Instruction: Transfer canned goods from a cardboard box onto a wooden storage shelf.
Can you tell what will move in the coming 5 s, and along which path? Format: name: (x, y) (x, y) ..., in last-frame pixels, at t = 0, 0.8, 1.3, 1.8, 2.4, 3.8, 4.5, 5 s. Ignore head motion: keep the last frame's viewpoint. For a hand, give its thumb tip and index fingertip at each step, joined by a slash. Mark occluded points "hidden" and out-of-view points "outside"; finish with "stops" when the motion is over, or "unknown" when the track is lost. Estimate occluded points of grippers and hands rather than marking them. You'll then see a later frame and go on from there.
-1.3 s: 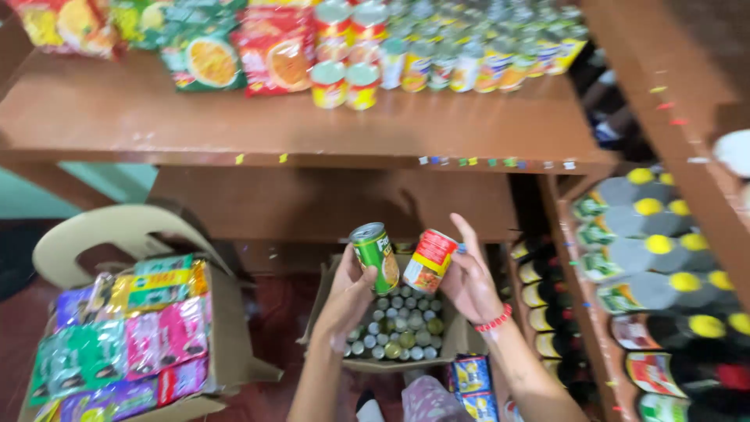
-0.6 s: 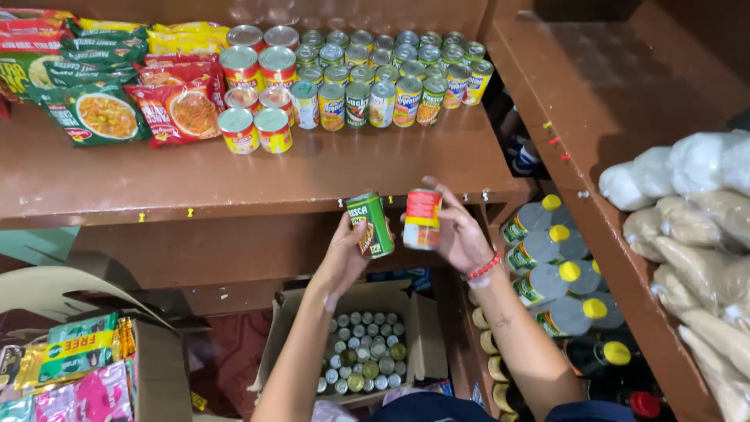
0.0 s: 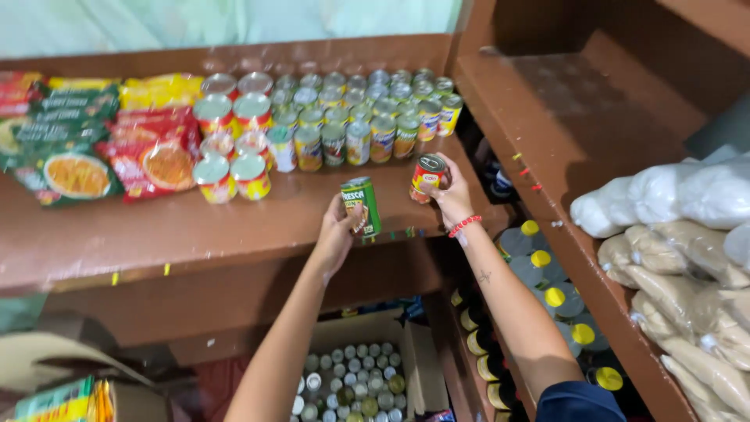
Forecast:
small red and yellow can: (427, 178) (425, 133) (430, 128) (430, 128) (430, 128) hidden hidden hidden
green Fresca tuna can: (361, 207) (394, 191) (396, 186) (435, 168) (456, 132) hidden hidden hidden
left hand: (359, 204)/(359, 190) (398, 192)/(389, 174) (401, 191)/(389, 175) (399, 189)/(393, 177) (398, 190)/(397, 179) (285, 345)/(286, 331) (312, 413)/(309, 402) (317, 379)/(319, 371)
right hand: (417, 186)/(433, 154) (421, 141)/(437, 117) (397, 214)/(407, 164) (425, 182)/(442, 160) (447, 140)/(464, 121) (307, 321)/(282, 337) (365, 373)/(360, 371) (350, 354)/(347, 343)

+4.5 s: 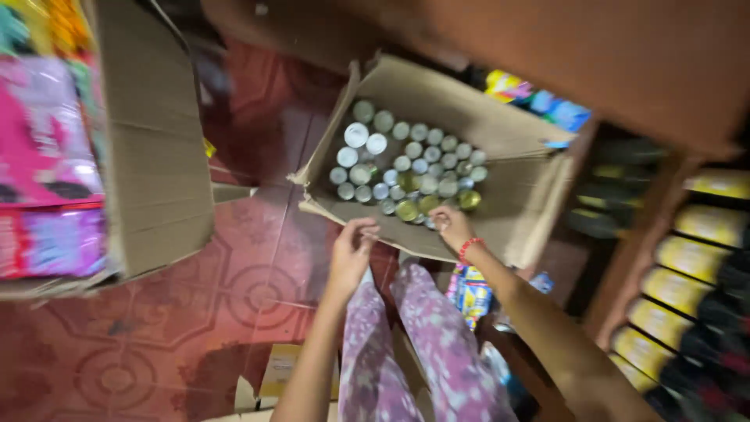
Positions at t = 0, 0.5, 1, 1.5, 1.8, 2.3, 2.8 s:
green Fresca tuna can: hidden hidden (420, 167) (398, 200) (382, 188) (380, 179) (371, 190)
green Fresca tuna can: hidden (428, 154) (428, 154) (428, 154) (428, 154) (432, 153) (420, 197)
left hand: (368, 239)/(370, 223) (379, 195)/(385, 187) (377, 198)/(383, 185) (397, 220)/(392, 184) (392, 201)/(370, 187) (392, 190)/(370, 187) (354, 182)/(360, 184)
right hand: (435, 221)/(429, 215) (413, 182)/(415, 168) (408, 187)/(414, 167) (420, 224)/(414, 210) (434, 180)/(428, 161) (430, 167)/(435, 157) (442, 216)/(443, 212)

